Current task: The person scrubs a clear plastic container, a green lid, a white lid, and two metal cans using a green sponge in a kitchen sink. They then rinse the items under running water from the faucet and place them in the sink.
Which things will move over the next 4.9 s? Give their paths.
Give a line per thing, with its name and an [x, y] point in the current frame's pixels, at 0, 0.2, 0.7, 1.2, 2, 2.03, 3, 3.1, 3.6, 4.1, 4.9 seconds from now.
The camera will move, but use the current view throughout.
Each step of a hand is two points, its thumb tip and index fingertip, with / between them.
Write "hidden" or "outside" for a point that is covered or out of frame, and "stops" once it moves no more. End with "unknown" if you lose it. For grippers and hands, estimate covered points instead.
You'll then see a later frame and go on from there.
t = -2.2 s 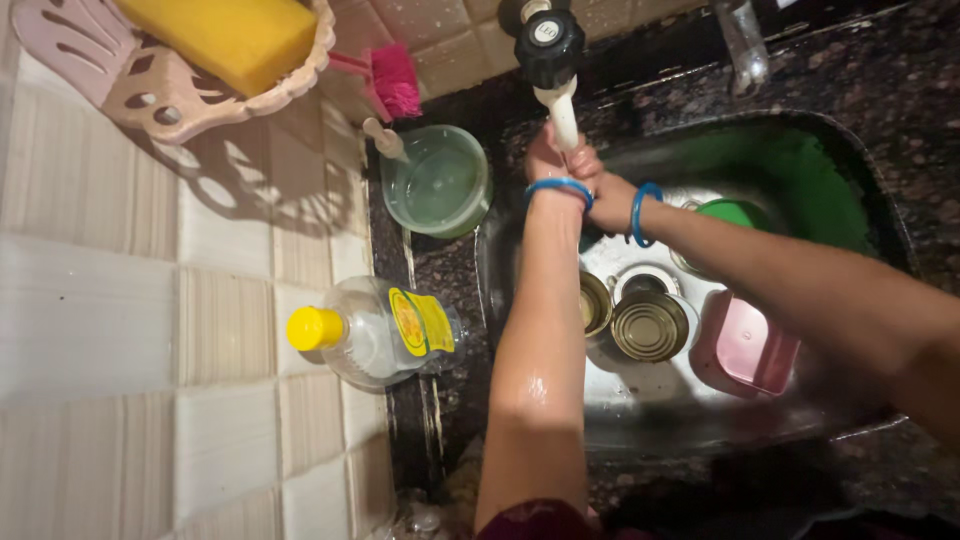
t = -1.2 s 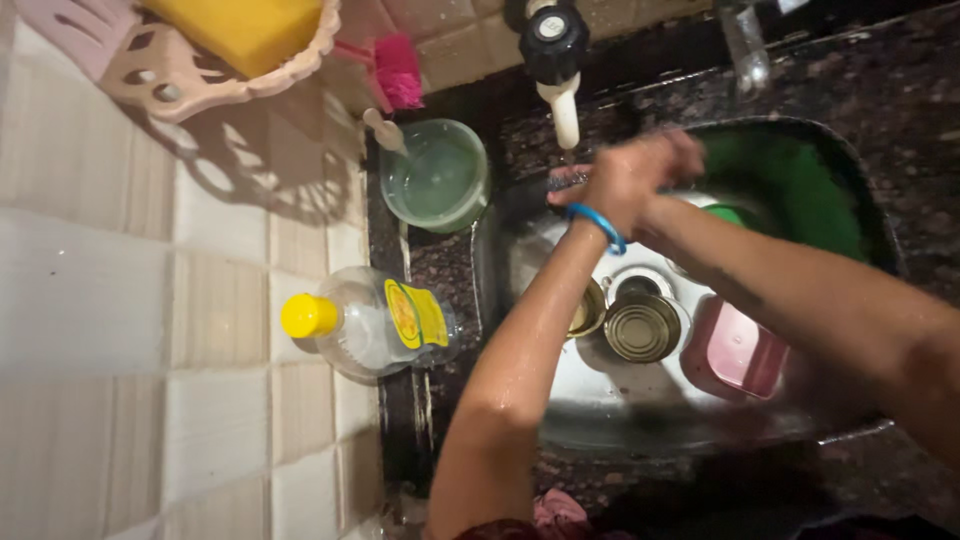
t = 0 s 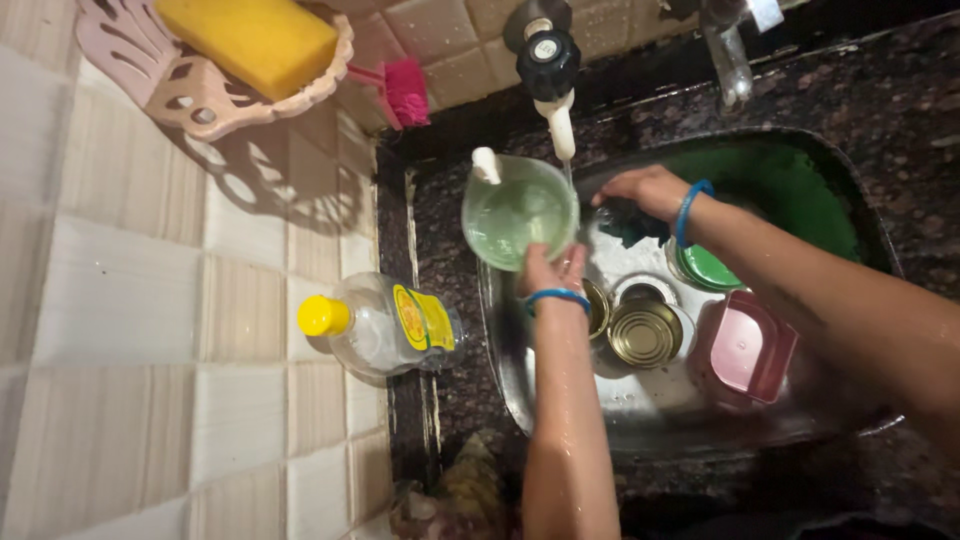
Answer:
translucent green soap tub with white pump: [519, 214] [574, 208] [561, 212] [570, 237] [624, 240] [635, 236] [756, 285] [739, 288] [732, 303] [507, 239] [440, 195]
green scouring pad with steel wool: [630, 222] [670, 219] [699, 262] [707, 251] [628, 251] [636, 249] [777, 302] [760, 305] [751, 319] [518, 250] [440, 197]
left hand: [544, 243]/[549, 247] [585, 243]/[606, 240] [575, 242]/[580, 226] [551, 240]/[563, 216] [633, 282]/[631, 260] [639, 288]/[635, 264] [519, 163]/[461, 154] [557, 180]/[522, 155] [518, 163]/[465, 154] [556, 238]/[564, 234] [469, 218]/[500, 180]
right hand: [609, 187]/[598, 198] [646, 184]/[637, 185] [668, 252]/[660, 240] [684, 228]/[688, 238] [664, 233]/[689, 183] [673, 230]/[684, 194] [817, 280]/[810, 246] [796, 281]/[788, 246] [778, 286]/[766, 251] [549, 224]/[545, 206] [597, 174]/[579, 163]

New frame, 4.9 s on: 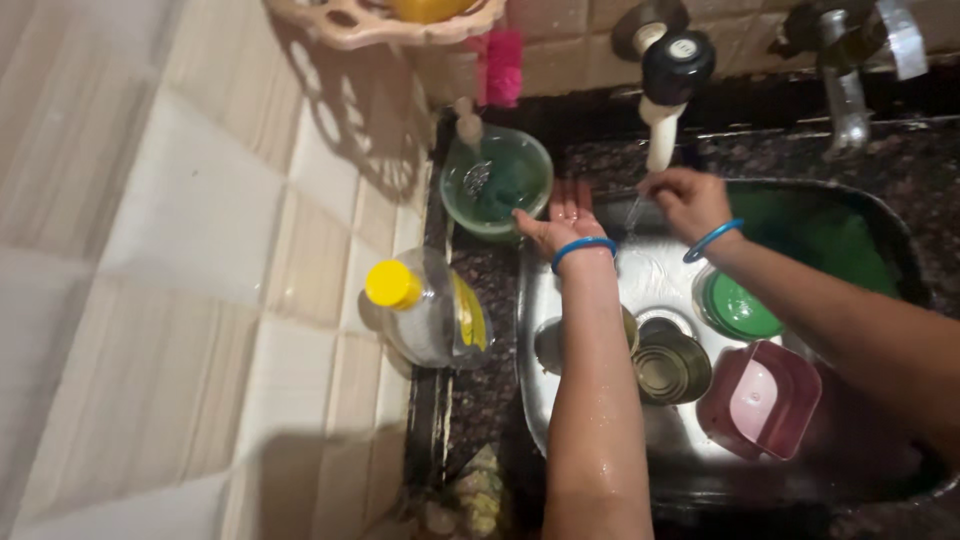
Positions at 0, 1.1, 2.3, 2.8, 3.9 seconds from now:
round green lid: [744, 305] [744, 305] [748, 291] [673, 259] [703, 197]
black faucet knob: [678, 63] [678, 63] [675, 52] [681, 68] [661, 74]
left hand: [512, 213]/[550, 182] [627, 224]/[618, 213] [729, 45]/[711, 24] [737, 66]/[723, 22] [643, 190]/[638, 160]
right hand: [656, 197]/[640, 181] [735, 162]/[738, 148] [706, 316]/[721, 314] [693, 247]/[682, 245] [646, 267]/[639, 209]

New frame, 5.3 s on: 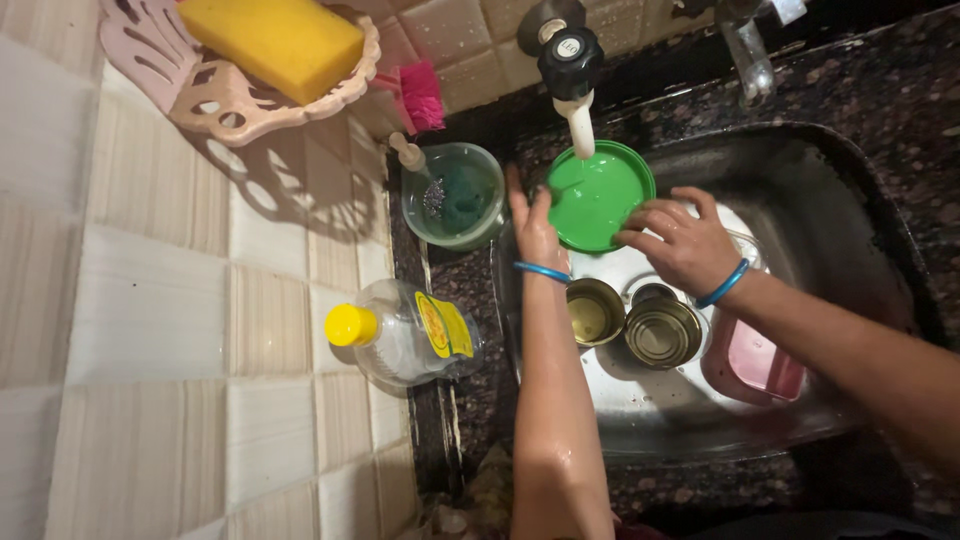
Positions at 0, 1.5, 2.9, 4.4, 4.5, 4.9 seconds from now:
round green lid: [598, 197] [610, 215] [604, 204] hidden outside outside
left hand: [543, 189]/[522, 163] [553, 220]/[565, 215] [562, 219]/[558, 206] [587, 141]/[517, 105] [576, 168]/[523, 136] [561, 174]/[530, 144]
right hand: [647, 246]/[619, 237] [624, 197]/[627, 146] [641, 208]/[646, 153] unknown

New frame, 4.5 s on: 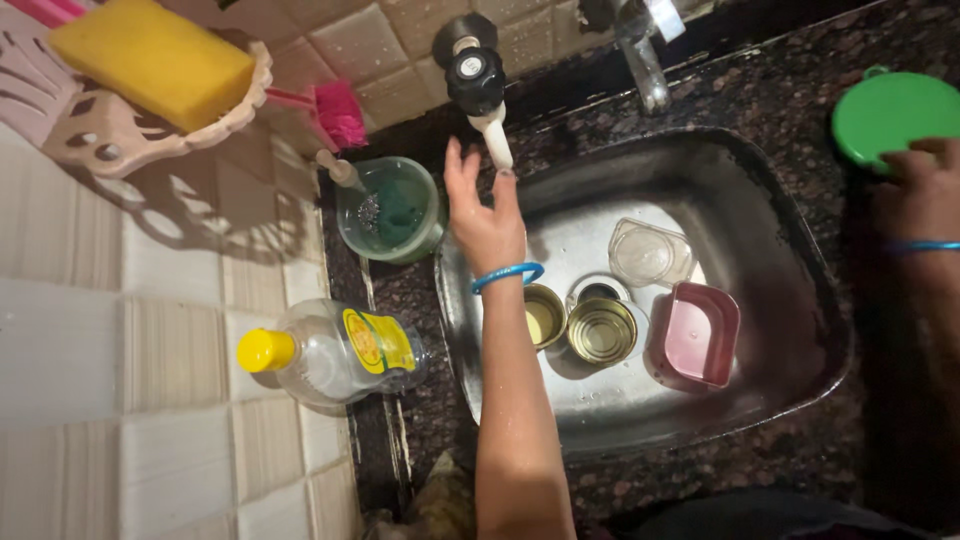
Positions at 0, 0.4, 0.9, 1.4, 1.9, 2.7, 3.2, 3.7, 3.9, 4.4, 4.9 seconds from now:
round green lid: [898, 121] [871, 119] stops
round clear plastic lid: [645, 253] [645, 253] [645, 253] [645, 247] [538, 224] [540, 225] [549, 226] [533, 229] [543, 231] [540, 230] [544, 215]
left hand: [506, 178]/[453, 147] [492, 184]/[461, 155] [482, 160]/[432, 116] [509, 104]/[482, 45] [511, 103]/[482, 49] [525, 110]/[476, 54] [500, 195]/[494, 188] [487, 206]/[484, 197] [501, 211]/[499, 203] [522, 208]/[503, 215] [525, 169]/[497, 186]
right hand: [892, 175]/[890, 167] [644, 288]/[625, 249] [661, 280]/[644, 255] [639, 224]/[637, 221] [571, 204]/[554, 207] [565, 205]/[551, 211] [577, 203]/[563, 203] [562, 208]/[551, 208] [568, 207]/[556, 206] [570, 209]/[557, 206] [571, 194]/[542, 202]

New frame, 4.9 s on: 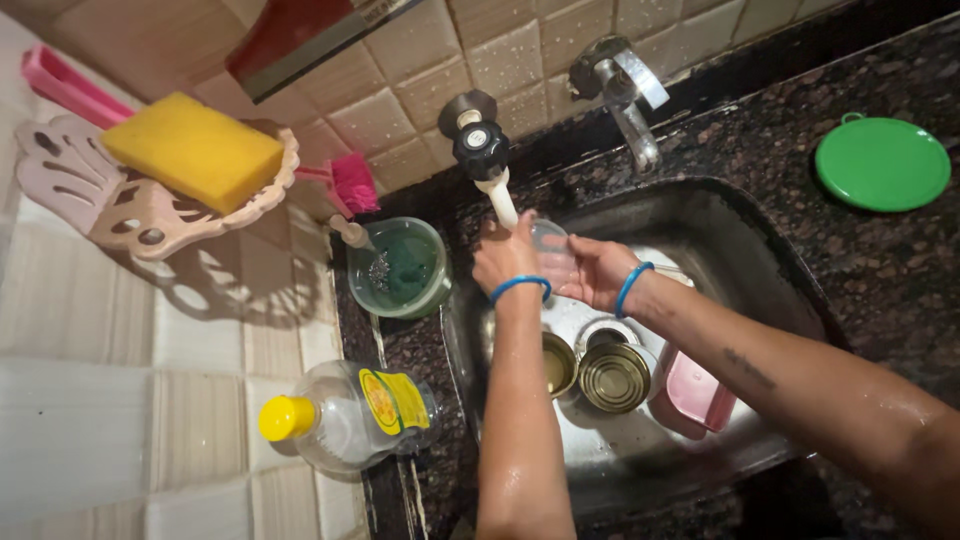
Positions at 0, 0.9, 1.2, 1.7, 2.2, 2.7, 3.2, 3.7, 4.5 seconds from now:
round clear plastic lid: [550, 255] [540, 243] [559, 241] [542, 248] [546, 239] [542, 245] [584, 246] [935, 157] hidden
left hand: [530, 212]/[503, 229] [490, 244]/[515, 227] [512, 227]/[538, 199] [488, 253]/[501, 224] [509, 262]/[503, 246] [509, 265]/[502, 251] [533, 246]/[527, 229] [575, 244]/[571, 232] [552, 286]/[548, 275]
right hand: [575, 234]/[547, 242] [566, 269]/[558, 256] [566, 280]/[536, 268] [595, 266]/[577, 259] [585, 241]/[577, 237] [577, 247]/[571, 245] [625, 244]/[627, 232] outside/[942, 179] [677, 316]/[669, 305]

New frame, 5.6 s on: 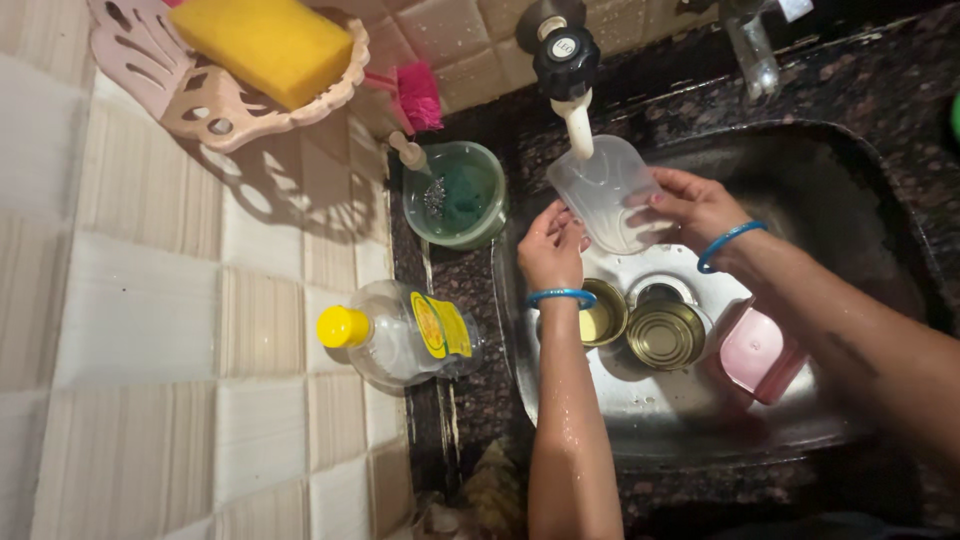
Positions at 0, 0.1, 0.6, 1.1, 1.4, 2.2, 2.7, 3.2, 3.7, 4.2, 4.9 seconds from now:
rectangular clear plastic lid: [609, 193] [610, 191] [623, 180] [611, 187] [615, 214] [622, 221] [607, 205] [624, 184] [616, 194] [594, 196] [655, 223]
left hand: [576, 220]/[563, 200] [577, 217]/[565, 199] [563, 172]/[605, 159] [575, 183]/[595, 166] [551, 212]/[581, 195] [560, 221]/[569, 207] [560, 220]/[538, 196] [568, 217]/[552, 199] [574, 213]/[573, 195] [546, 219]/[538, 194] [642, 57]/[542, 14]
right hand: [654, 197]/[637, 177] [657, 198]/[642, 173] [632, 244]/[606, 221] [646, 195]/[631, 151] [660, 236]/[657, 225] [677, 236]/[675, 223] [662, 222]/[651, 222] [689, 186]/[675, 187] [677, 224]/[683, 168] [661, 232]/[668, 163] [698, 226]/[699, 212]

